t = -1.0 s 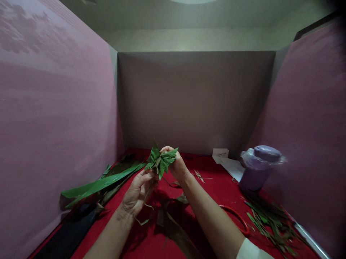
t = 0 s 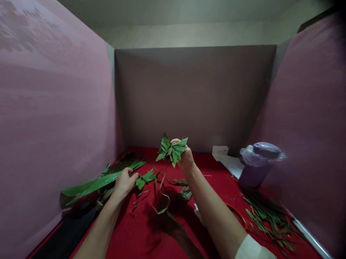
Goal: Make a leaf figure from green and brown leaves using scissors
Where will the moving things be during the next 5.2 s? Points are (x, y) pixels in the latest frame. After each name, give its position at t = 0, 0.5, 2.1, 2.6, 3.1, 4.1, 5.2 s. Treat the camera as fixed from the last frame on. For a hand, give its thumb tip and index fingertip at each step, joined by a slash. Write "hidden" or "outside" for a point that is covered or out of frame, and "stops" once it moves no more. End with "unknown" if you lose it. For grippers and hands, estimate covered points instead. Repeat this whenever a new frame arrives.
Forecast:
green leaf figure with brown body and trailing strips: (171, 151) (170, 152) (142, 178) stops
green leaf butterfly with thin stem: (145, 179) (145, 176) (146, 155) (148, 151) (150, 151) (143, 162) (142, 163)
left hand: (138, 174)/(134, 172) (138, 171)/(136, 171) (137, 163)/(134, 161) unknown
right hand: (175, 145)/(174, 143) (175, 145)/(172, 144) (151, 156)/(153, 156) (151, 155)/(153, 157) (153, 155)/(155, 156) (156, 155)/(157, 157) (155, 157)/(156, 159)

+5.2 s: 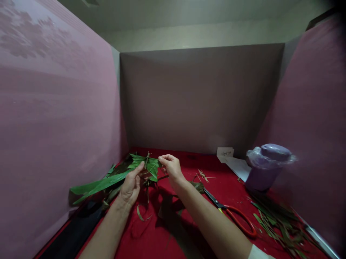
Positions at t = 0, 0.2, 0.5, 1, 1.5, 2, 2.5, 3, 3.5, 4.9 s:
green leaf butterfly with thin stem: (146, 164) (150, 161) (150, 161) (154, 157) (155, 157) (155, 157) (155, 157) (148, 164) (147, 166) (151, 175)
left hand: (146, 164)/(149, 167) (145, 164)/(148, 165) (149, 167)/(148, 166) (151, 168)/(149, 166) (153, 170)/(152, 170) (152, 170)/(152, 168) (154, 170)/(153, 167) (146, 165)/(145, 168) (145, 166)/(145, 167) unknown
right hand: (159, 158)/(161, 160) (163, 154)/(164, 157) (163, 154)/(165, 156) (157, 159)/(161, 160) (157, 159)/(162, 160) (158, 159)/(162, 160) (158, 159)/(163, 160) (151, 165)/(156, 164) (152, 163)/(155, 165) (158, 171)/(155, 168)

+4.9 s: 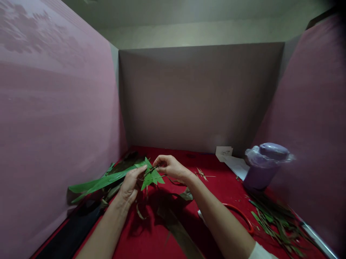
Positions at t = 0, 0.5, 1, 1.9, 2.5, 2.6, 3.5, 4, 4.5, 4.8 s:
green leaf butterfly with thin stem: (150, 173) (166, 145) (160, 157) (159, 158) (155, 169) (157, 174) (159, 195) (165, 199) stops
right hand: (157, 170)/(154, 167) (170, 145)/(171, 145) (167, 157)/(169, 155) (163, 160)/(165, 157) (165, 169)/(164, 168) (167, 174)/(166, 174) (168, 178)/(169, 178) (169, 176)/(170, 182) stops

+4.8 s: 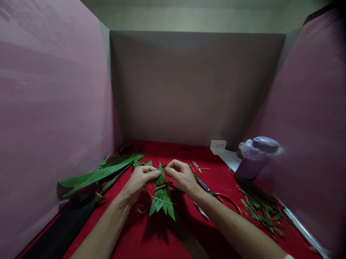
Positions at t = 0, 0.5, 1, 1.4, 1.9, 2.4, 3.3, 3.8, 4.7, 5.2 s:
green leaf butterfly with thin stem: (161, 191) (161, 192) (163, 182) (169, 171) (165, 179) (155, 169) (153, 162) (153, 164) (151, 166) (150, 168)
left hand: (162, 171)/(161, 175) (162, 171)/(160, 176) (151, 158)/(152, 160) (161, 166)/(161, 173) (165, 174)/(160, 173) (156, 166)/(151, 166) (160, 171)/(152, 163) (161, 171)/(154, 164) (148, 158)/(149, 161) (150, 162)/(147, 163)
right hand: (168, 168)/(168, 173) (168, 168)/(169, 172) (172, 163)/(173, 167) (180, 157)/(180, 161) (175, 161)/(177, 165) (170, 162)/(170, 170) (164, 173)/(167, 180) (163, 175)/(166, 181) (162, 176)/(166, 181) (162, 178)/(166, 183)

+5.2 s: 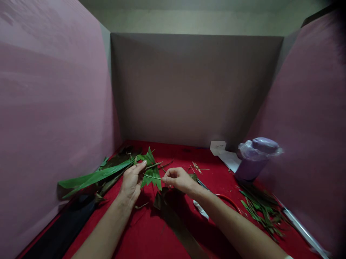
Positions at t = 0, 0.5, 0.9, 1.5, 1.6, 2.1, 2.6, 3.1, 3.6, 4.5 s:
green leaf figure with brown body and trailing strips: (144, 168) (144, 168) (144, 168) (144, 168) (144, 168) (144, 168) (144, 168) (139, 170) (134, 157) (143, 161)
green leaf butterfly with thin stem: (150, 169) (150, 169) (152, 166) (167, 149) (167, 144) (158, 153) (156, 154) (156, 149) stops
left hand: (149, 162)/(147, 164) (149, 163)/(147, 164) (149, 162)/(148, 162) (145, 164)/(145, 164) (146, 165)/(145, 164) (144, 165)/(142, 164) (127, 162)/(124, 159) (130, 163)/(127, 159) (129, 158)/(126, 156) (144, 162)/(142, 154)
right hand: (162, 179)/(166, 184) (162, 180)/(166, 184) (163, 175)/(167, 180) (173, 151)/(173, 153) (172, 148)/(172, 148) (165, 155)/(167, 154) (161, 157)/(163, 158) (147, 167)/(154, 171) (146, 158)/(150, 162) (165, 164)/(158, 166)

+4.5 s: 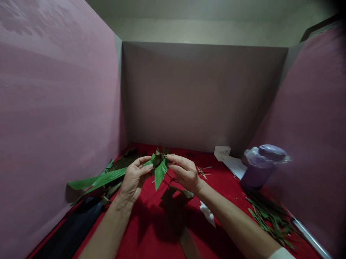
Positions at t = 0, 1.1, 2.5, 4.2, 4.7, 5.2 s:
green leaf figure with brown body and trailing strips: (158, 165) (166, 172) (164, 174) (159, 109) (159, 115) (151, 144)
long brown leaf: (180, 229) (180, 229) (180, 229) (177, 175) (186, 190) (175, 189)
left hand: (153, 165)/(150, 158) (158, 168)/(153, 157) (158, 164)/(155, 158) (165, 171)/(162, 156) (189, 205)/(189, 216) (186, 210)/(186, 220)
right hand: (174, 168)/(167, 170) (170, 169)/(173, 168) (168, 173)/(169, 169) (173, 114)/(174, 111) (168, 116)/(167, 117) (158, 139)/(158, 139)

